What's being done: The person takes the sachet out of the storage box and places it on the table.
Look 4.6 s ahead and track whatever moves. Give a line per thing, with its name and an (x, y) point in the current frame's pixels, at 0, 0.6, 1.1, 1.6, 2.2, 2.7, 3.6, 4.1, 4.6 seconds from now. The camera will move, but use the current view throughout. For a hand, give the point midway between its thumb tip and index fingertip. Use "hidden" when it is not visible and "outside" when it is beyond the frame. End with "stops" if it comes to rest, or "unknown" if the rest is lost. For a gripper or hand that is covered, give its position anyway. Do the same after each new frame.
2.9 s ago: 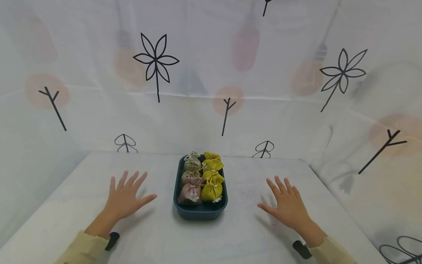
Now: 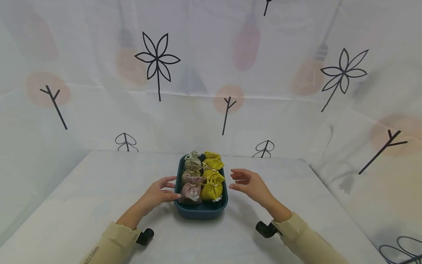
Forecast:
yellow drawstring sachet: (212, 191) (212, 191) (212, 191) (212, 191) (212, 190) (212, 187) (221, 178) (228, 175) (234, 174)
right hand: (236, 178) (229, 177) (223, 177) (220, 178) (220, 177) (221, 172) (230, 162) (240, 159) (247, 158)

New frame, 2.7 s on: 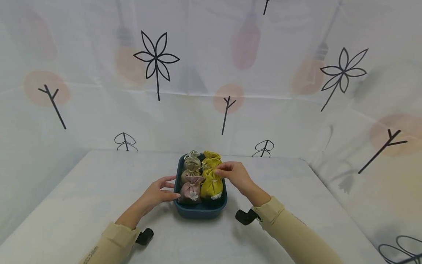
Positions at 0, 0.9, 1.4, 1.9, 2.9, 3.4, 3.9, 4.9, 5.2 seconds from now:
yellow drawstring sachet: (212, 186) (220, 178) (227, 174) (234, 173) stops
right hand: (220, 172) (230, 162) (239, 158) (246, 158) (250, 157) (248, 157) (247, 158) (253, 168) (249, 168)

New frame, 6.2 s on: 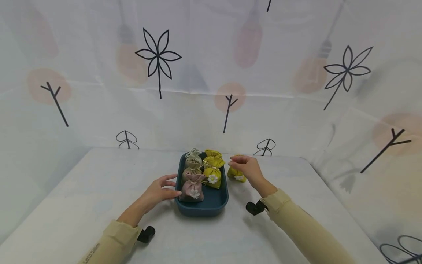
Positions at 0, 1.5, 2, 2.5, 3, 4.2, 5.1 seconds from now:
yellow drawstring sachet: (213, 175) (212, 177) (212, 176) (214, 171) (216, 169) (237, 175) (244, 181)
right hand: (236, 161) (219, 164) (220, 162) (226, 156) (229, 154) (251, 161) (258, 167)

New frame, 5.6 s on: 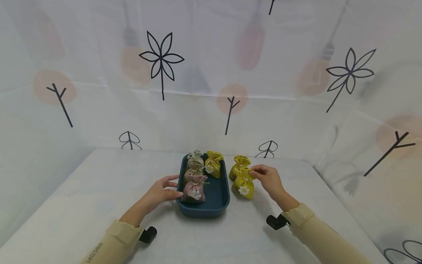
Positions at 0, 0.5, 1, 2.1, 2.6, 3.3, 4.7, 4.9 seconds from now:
right hand: (256, 172) (255, 172) (257, 170) (243, 163) (235, 161) (227, 156) (219, 154) (218, 156)

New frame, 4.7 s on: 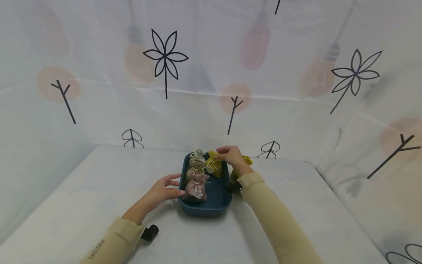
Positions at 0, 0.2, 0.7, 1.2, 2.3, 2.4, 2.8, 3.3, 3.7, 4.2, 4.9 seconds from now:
yellow drawstring sachet: (214, 165) (213, 165) (213, 166) (214, 164) (217, 168) (219, 169) (226, 176) (237, 185) (244, 192) (255, 199) (269, 200)
right hand: (221, 154) (220, 155) (222, 154) (223, 151) (229, 153) (231, 154) (239, 160) (252, 171) (259, 177) (272, 186) (286, 187)

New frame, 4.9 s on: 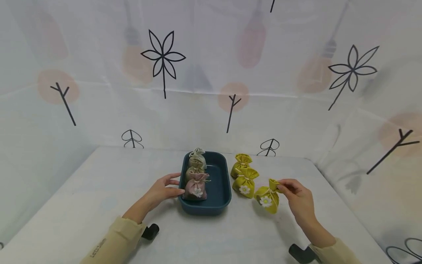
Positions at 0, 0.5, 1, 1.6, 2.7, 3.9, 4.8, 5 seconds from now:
yellow drawstring sachet: (268, 197) (270, 190) (268, 180) (263, 174) (265, 170) stops
right hand: (284, 184) (286, 177) (283, 168) (277, 162) (280, 166) (266, 173) (250, 171) (247, 170)

